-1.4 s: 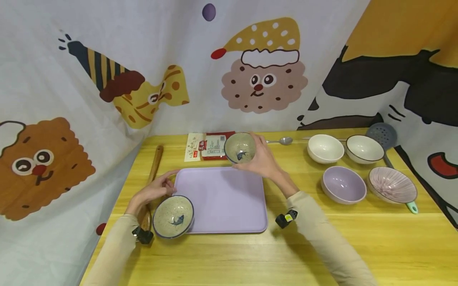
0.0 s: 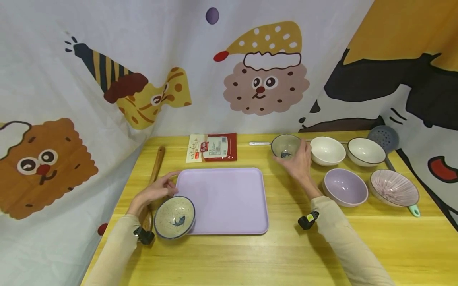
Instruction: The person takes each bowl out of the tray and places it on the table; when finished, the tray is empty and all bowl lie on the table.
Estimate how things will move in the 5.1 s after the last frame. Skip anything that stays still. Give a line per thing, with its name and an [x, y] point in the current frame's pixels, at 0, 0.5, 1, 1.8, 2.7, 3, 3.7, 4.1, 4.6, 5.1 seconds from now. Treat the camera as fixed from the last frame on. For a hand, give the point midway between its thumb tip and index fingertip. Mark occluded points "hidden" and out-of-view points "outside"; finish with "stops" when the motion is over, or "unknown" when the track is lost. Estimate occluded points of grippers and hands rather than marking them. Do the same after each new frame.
beige bowl with blue rim and fish pattern: [175, 218] [175, 218] [175, 218] [175, 218] [175, 218] [175, 218] [174, 217] [175, 214] [182, 201] [193, 189]
right hand: [290, 147] [290, 147] [283, 141] [231, 149] [177, 199] [171, 212] [172, 218] [174, 214] [181, 201] [194, 189]

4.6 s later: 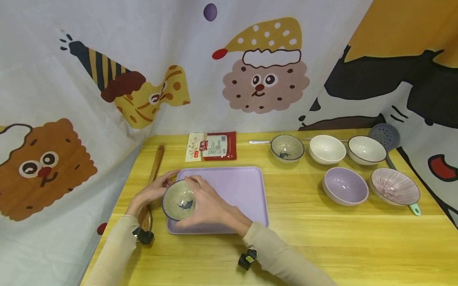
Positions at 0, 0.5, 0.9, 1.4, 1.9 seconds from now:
beige bowl with blue rim and fish pattern: [181, 200] [192, 188] [206, 180] [230, 175] [255, 176]
right hand: [180, 201] [193, 189] [207, 180] [230, 174] [256, 176]

